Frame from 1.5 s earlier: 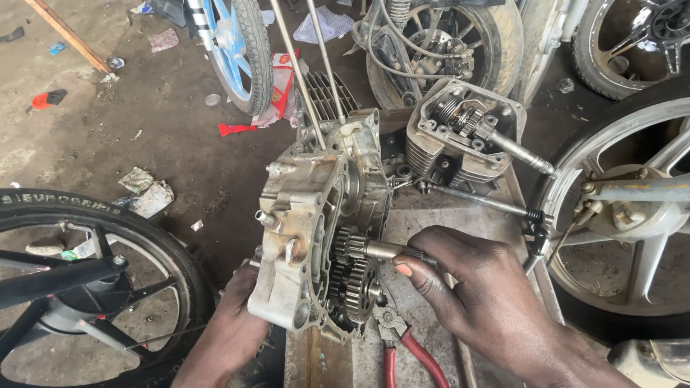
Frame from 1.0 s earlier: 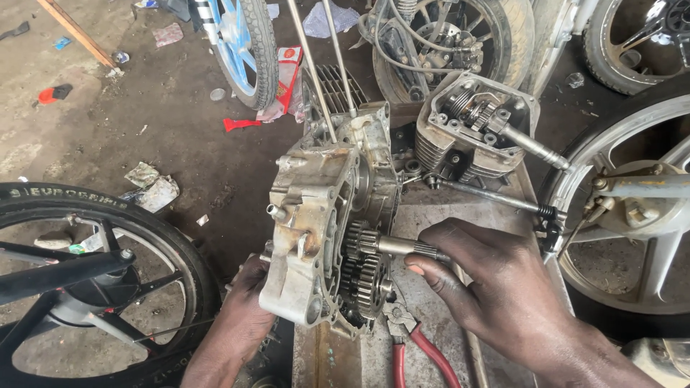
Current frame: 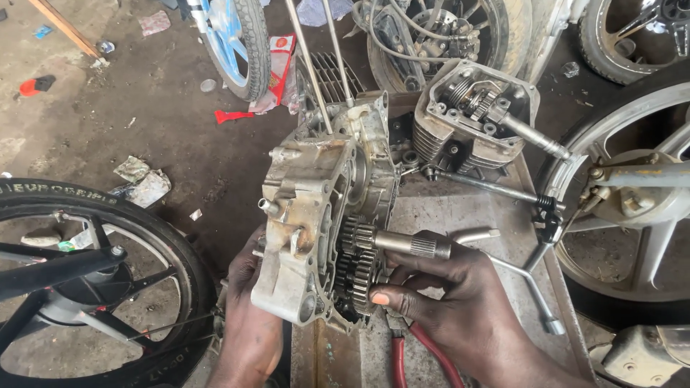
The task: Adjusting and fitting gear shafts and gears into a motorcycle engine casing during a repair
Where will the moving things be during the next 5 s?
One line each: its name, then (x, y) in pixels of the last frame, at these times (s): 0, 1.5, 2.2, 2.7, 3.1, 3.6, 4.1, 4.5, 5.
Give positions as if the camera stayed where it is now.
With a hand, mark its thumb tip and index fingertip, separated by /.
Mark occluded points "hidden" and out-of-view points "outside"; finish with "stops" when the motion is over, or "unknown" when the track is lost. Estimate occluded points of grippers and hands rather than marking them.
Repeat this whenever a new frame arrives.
left hand: (278, 242)/(288, 222) (296, 262)/(284, 263) (304, 255)/(306, 266) (295, 260)/(281, 264) (295, 259)/(290, 256) (290, 261)/(283, 253) (296, 259)/(298, 249) (299, 259)/(300, 262) (303, 263)/(299, 269)
right hand: (372, 298)/(379, 274) (412, 257)/(419, 243) (416, 266)/(416, 248) (395, 278)/(391, 250) (397, 276)/(377, 245) (382, 259)/(375, 249) (386, 266)/(371, 239) (435, 230)/(415, 246) (409, 265)/(419, 247)

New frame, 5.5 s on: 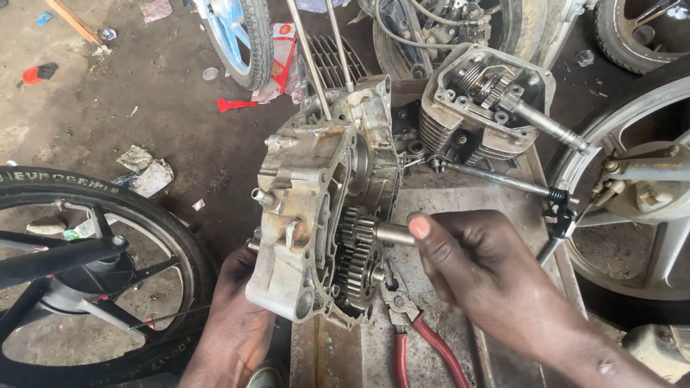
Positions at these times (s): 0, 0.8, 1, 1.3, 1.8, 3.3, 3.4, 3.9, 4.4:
left hand: (301, 263)/(294, 265) (297, 255)/(290, 269) (295, 249)/(296, 260) (296, 248)/(296, 264) (291, 246)/(293, 254) (295, 252)/(292, 258) (295, 251)/(296, 252) (294, 251)/(288, 259) (295, 248)/(304, 245)
right hand: (414, 227)/(444, 286) (394, 260)/(383, 227) (391, 254)/(381, 228) (393, 266)/(385, 242) (428, 222)/(451, 280) (403, 269)/(389, 248) (402, 272)/(394, 260) (398, 269)/(397, 267) (395, 265)/(389, 248)

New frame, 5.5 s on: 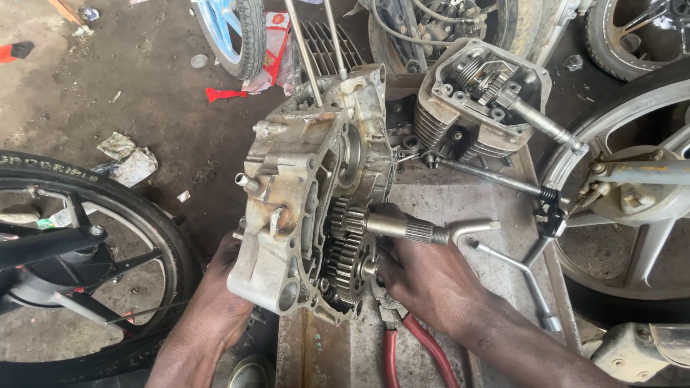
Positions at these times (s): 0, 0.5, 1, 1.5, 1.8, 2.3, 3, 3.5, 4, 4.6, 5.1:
left hand: (279, 245)/(280, 255) (284, 267)/(273, 269) (272, 247)/(271, 261) (274, 252)/(274, 258) (277, 246)/(281, 261) (276, 252)/(268, 266) (280, 251)/(269, 267) (280, 242)/(276, 265) (282, 239)/(280, 261) (287, 235)/(293, 245) (289, 235)/(299, 238)
right hand: (390, 264)/(385, 261) (387, 261)/(372, 235) (388, 262)/(382, 250) (386, 262)/(374, 256) (454, 206)/(422, 224) (401, 237)/(415, 252) (413, 251)/(407, 237) (387, 253)/(378, 223) (383, 253)/(379, 231) (385, 258)/(381, 255) (386, 257)/(383, 263)

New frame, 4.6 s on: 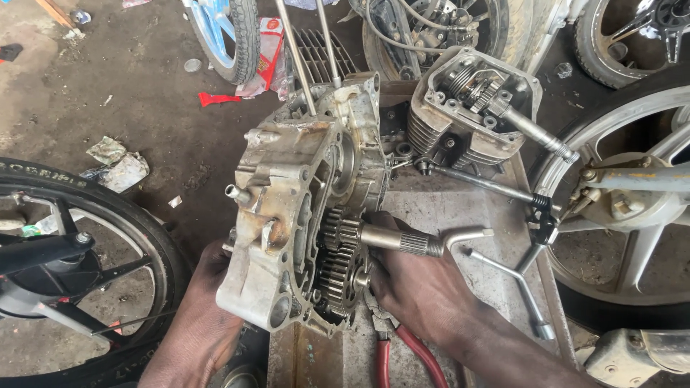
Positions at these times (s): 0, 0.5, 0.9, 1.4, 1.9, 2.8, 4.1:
left hand: (282, 246)/(288, 256) (284, 245)/(294, 249) (281, 259)/(288, 283) (277, 263)/(292, 257) (282, 262)/(295, 263) (278, 264)/(290, 257) (279, 262)/(291, 257)
right hand: (381, 267)/(377, 265) (382, 266)/(379, 272) (379, 265)/(369, 242) (370, 261)/(371, 211) (381, 266)/(374, 253) (419, 255)/(377, 232) (393, 281)/(371, 230)

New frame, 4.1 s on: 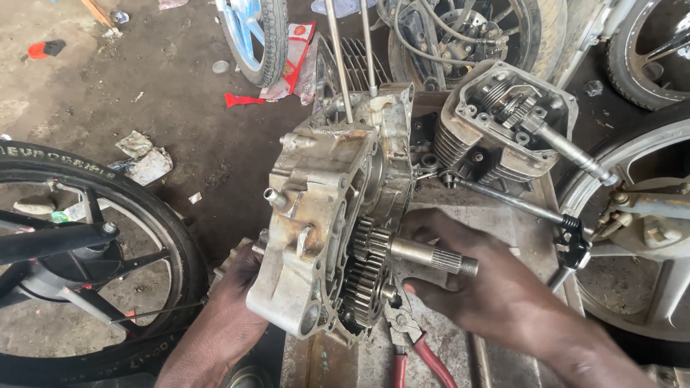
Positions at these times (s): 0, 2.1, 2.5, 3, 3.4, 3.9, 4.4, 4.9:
left hand: (298, 265)/(311, 260) (299, 265)/(309, 261) (306, 268)/(319, 258) (307, 276)/(319, 270) (303, 272)/(314, 271) stops
right hand: (413, 293)/(393, 239) (466, 277)/(424, 242) (432, 266)/(438, 278) (439, 257)/(462, 295) (433, 262)/(449, 284) (397, 287)/(396, 239) (399, 277)/(390, 246) (383, 277)/(388, 244)

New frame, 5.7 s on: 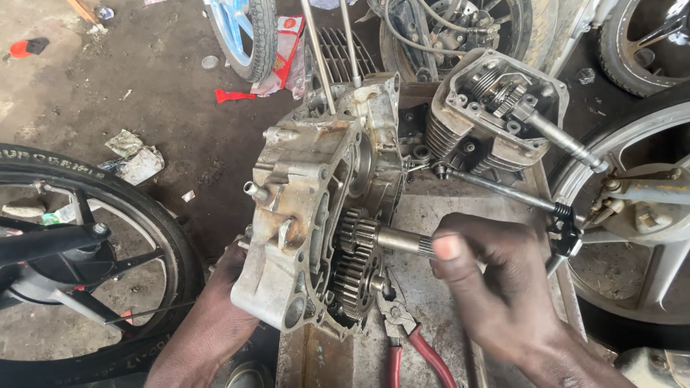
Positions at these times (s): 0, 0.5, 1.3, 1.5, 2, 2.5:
left hand: (296, 268)/(305, 266) (290, 270)/(282, 277) (289, 268)/(286, 276) (295, 252)/(297, 260) (297, 262)/(303, 266) (298, 260)/(307, 252)
right hand: (444, 236)/(455, 287) (418, 256)/(423, 250) (392, 283)/(402, 241) (392, 276)/(390, 260) (396, 271)/(386, 249) (389, 268)/(382, 247)

